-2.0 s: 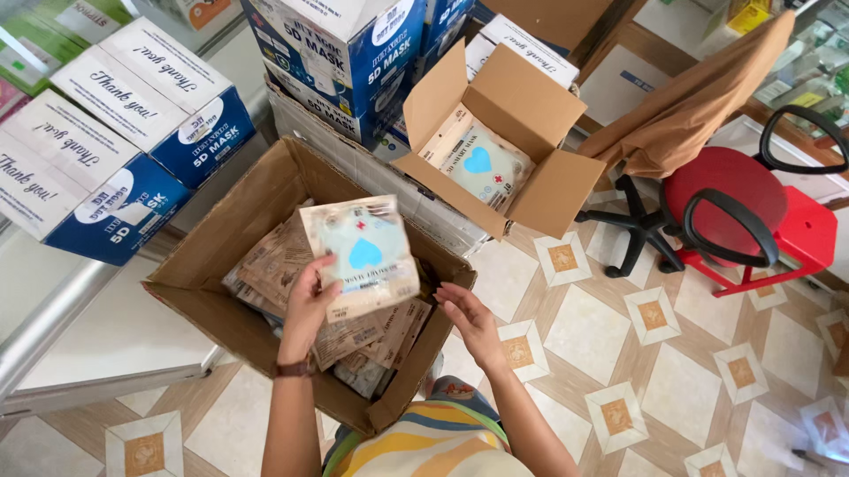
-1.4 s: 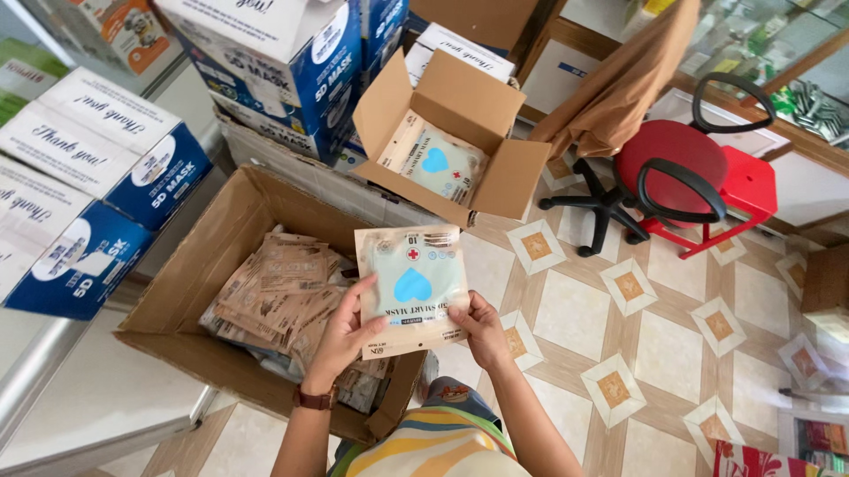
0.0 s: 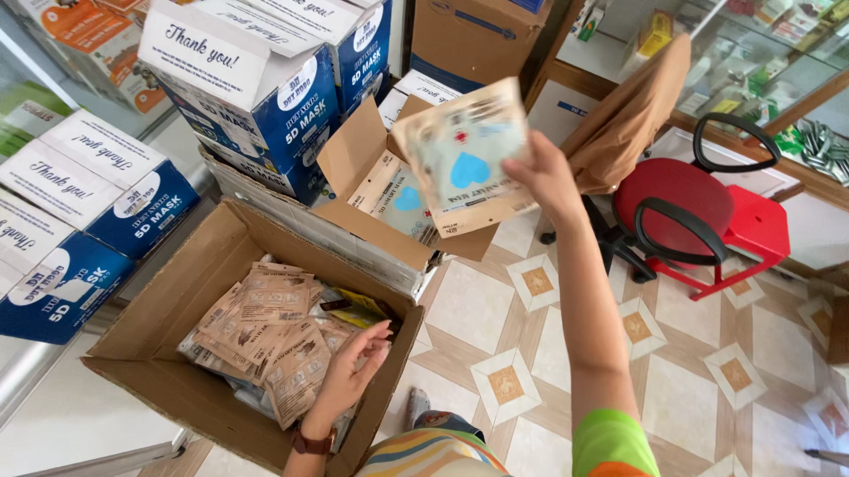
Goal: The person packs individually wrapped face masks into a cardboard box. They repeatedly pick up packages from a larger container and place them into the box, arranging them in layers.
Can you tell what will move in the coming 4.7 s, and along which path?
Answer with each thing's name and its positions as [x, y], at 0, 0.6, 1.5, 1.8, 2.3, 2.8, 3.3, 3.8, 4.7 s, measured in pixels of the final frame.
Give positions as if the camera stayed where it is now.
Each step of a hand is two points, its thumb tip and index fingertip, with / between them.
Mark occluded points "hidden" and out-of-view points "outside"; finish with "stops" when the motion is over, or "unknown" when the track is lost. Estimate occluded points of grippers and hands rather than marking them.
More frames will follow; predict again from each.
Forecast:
mask packet with blue heart: [467, 159] [421, 191] [405, 198] [411, 179] stops
beige mask packet: [299, 372] [299, 372] [299, 372] [299, 372] [299, 372] [299, 372] [299, 372] [256, 299] [309, 313]
left hand: [383, 351]/[385, 323] [386, 362]/[385, 337] [372, 372]/[371, 348] [322, 396]/[320, 371] [310, 347]/[309, 328] [362, 383]/[364, 355] [322, 385]/[355, 344] [292, 304]/[302, 296] [335, 365]/[352, 347]
right hand: [504, 164]/[508, 140] [435, 170]/[425, 157] [428, 226]/[415, 196] [435, 207]/[435, 178] [384, 394]/[374, 387] [381, 415]/[370, 402] [371, 390]/[364, 378] [359, 365]/[363, 353] [354, 321]/[371, 323]

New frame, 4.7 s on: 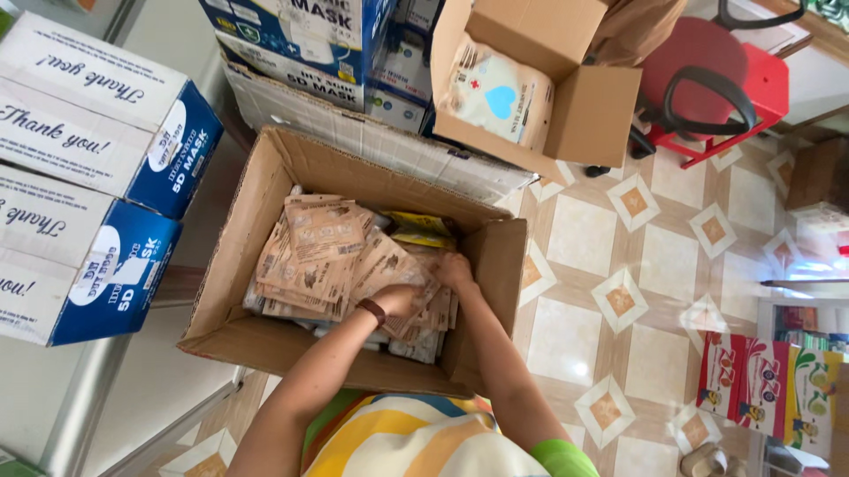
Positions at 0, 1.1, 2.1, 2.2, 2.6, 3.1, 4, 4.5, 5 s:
yellow Duy Ngoc mask packet: [422, 233] [461, 262] [475, 283] [522, 264] [538, 81] [501, 101] [537, 112] stops
yellow Duy Ngoc mask packet: hidden hidden hidden hidden [427, 229] [427, 229] [427, 229] [432, 226] [468, 273]
beige mask packet: [391, 272] [405, 316] stops
left hand: [417, 310]/[424, 289] [404, 249]/[429, 242] [397, 252]/[417, 220] [393, 254]/[416, 226] [394, 249]/[412, 226] [393, 247]/[409, 225] [406, 247]/[412, 232] [419, 242]/[418, 221] [434, 321]/[445, 309]
right hand: [424, 264]/[439, 261] [482, 305]/[484, 291] [514, 305]/[520, 279] [554, 278]/[570, 249] [567, 110]/[576, 76] [521, 126]/[522, 98] [484, 299]/[477, 290] [473, 291]/[468, 284] [510, 284]/[484, 269]

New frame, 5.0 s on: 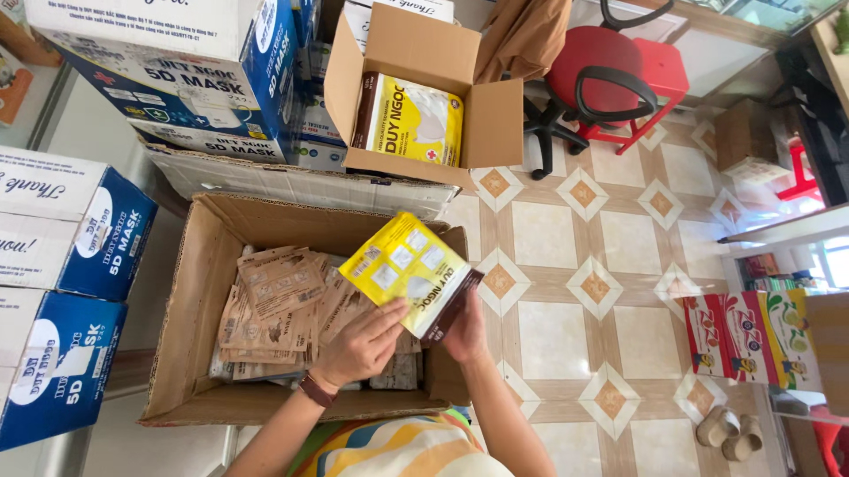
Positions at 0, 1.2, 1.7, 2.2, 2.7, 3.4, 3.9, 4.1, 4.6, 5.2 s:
yellow Duy Ngoc mask packet: [410, 277] [443, 261] [443, 115] [412, 127] [411, 122] [425, 117] stops
white and blue 5D mask box: [414, 103] [414, 103] [414, 103] [414, 103] [414, 103] [414, 103] [431, 124] [430, 122] [423, 127] [415, 134]
left hand: [394, 333]/[402, 319] [347, 274]/[357, 258] [352, 299]/[359, 294] [352, 300]/[358, 294] [351, 296]/[356, 290] [333, 213]/[324, 192] [404, 199]/[380, 129] [392, 184]/[356, 108] [383, 147]/[346, 84] [374, 142]/[339, 104]
right hand: [466, 288]/[441, 279] [485, 277]/[487, 279] [474, 131]/[474, 124] [455, 137]/[475, 101] [461, 149]/[463, 132] [494, 239]/[492, 226] [516, 166]/[499, 135] [498, 169]/[474, 143] [476, 164]/[483, 137] [507, 83]/[486, 81]

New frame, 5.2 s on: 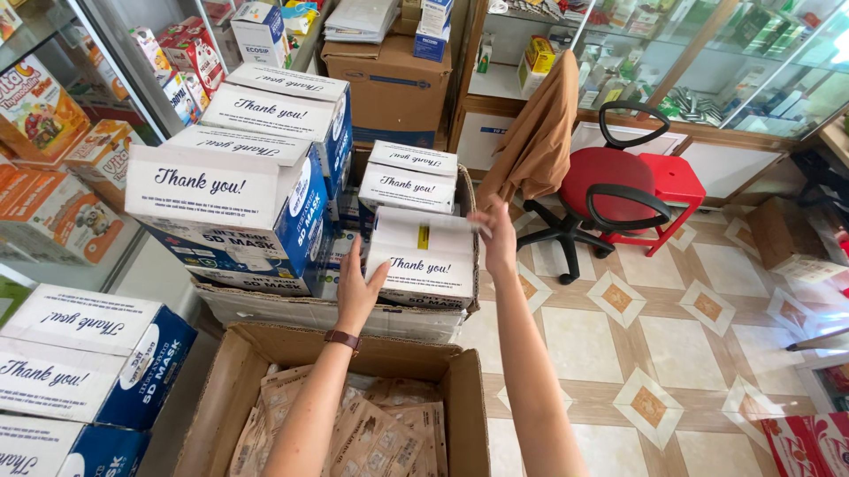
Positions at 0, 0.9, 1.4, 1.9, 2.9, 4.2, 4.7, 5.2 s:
white and blue 5D mask box: [422, 254] [453, 154] [418, 142] [424, 136] [417, 141] stops
white and blue 5D mask box: [64, 450] [64, 450] [64, 450] [64, 450] [64, 450] outside [417, 383] [430, 382]
left hand: [386, 263]/[357, 234] [409, 204]/[393, 157] [378, 133]/[371, 117] [386, 188]/[375, 183] [216, 316]/[205, 301] outside [359, 431]/[343, 373] [379, 433]/[358, 380]
right hand: [502, 205]/[485, 203] [495, 208]/[515, 168] [449, 175]/[481, 132] [449, 206]/[465, 187] [364, 321]/[353, 313] outside/[201, 439] [451, 452]/[494, 405] [466, 441]/[510, 390]

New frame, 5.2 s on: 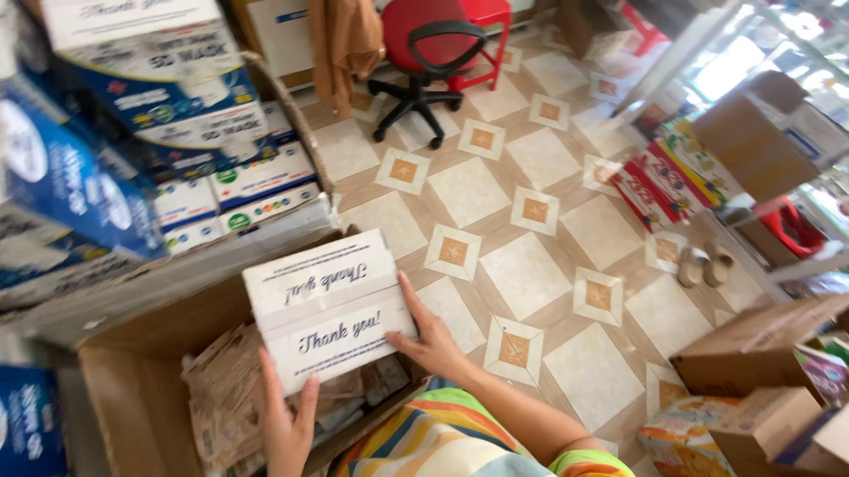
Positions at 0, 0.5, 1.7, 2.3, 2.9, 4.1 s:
white and blue 5D mask box: [329, 311] [332, 319] [317, 334] [339, 325] [344, 340] [328, 350]
left hand: [312, 382]/[265, 352] [312, 389]/[269, 359] [303, 410]/[305, 387] [342, 395]/[335, 374] [345, 413]/[340, 401] [208, 416]/[188, 387]
right hand: [390, 337]/[406, 274] [397, 329]/[403, 284] [399, 345]/[381, 319] [391, 336]/[387, 300] [377, 299]/[371, 258] [374, 229]/[363, 238]

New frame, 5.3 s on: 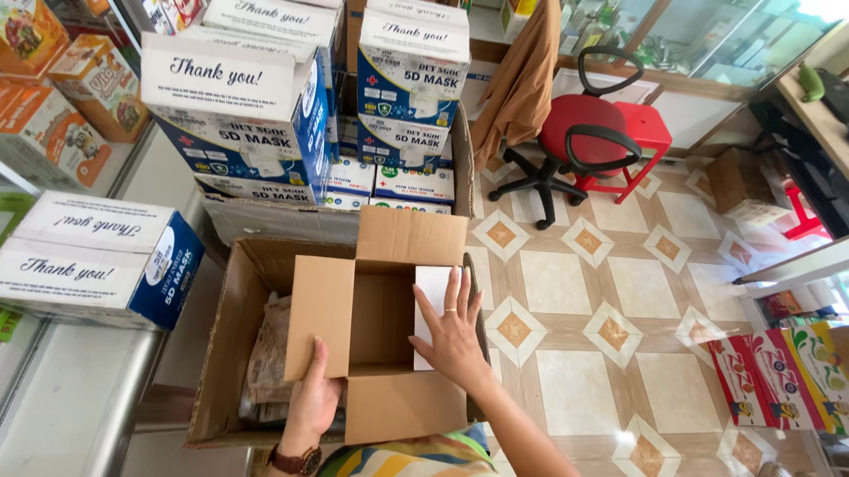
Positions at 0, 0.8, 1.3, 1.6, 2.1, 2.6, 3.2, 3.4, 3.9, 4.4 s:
white and blue 5D mask box: [385, 322] [422, 164] [418, 158] [413, 170] [412, 158] stops
beige mask packet: hidden [383, 341] [383, 341] [383, 341] [383, 341] [383, 341] [381, 333] [387, 336] [385, 288] [444, 302]
left hand: [319, 343]/[329, 325] [318, 170]/[344, 162] [339, 153]/[359, 152] [349, 166]/[357, 168] [303, 230]/[302, 227] [394, 396]/[408, 333] [391, 383]/[420, 361] [381, 377]/[413, 357] [373, 301]/[373, 290] [397, 319]/[394, 289]
right hand: [414, 339]/[419, 284] [532, 205]/[538, 176] [503, 179]/[503, 158] [492, 194]/[492, 177] [522, 229]/[524, 211] [460, 317]/[453, 312] [463, 318]/[455, 314] [461, 319]/[454, 314] [454, 322]/[447, 312] [468, 322]/[460, 318]

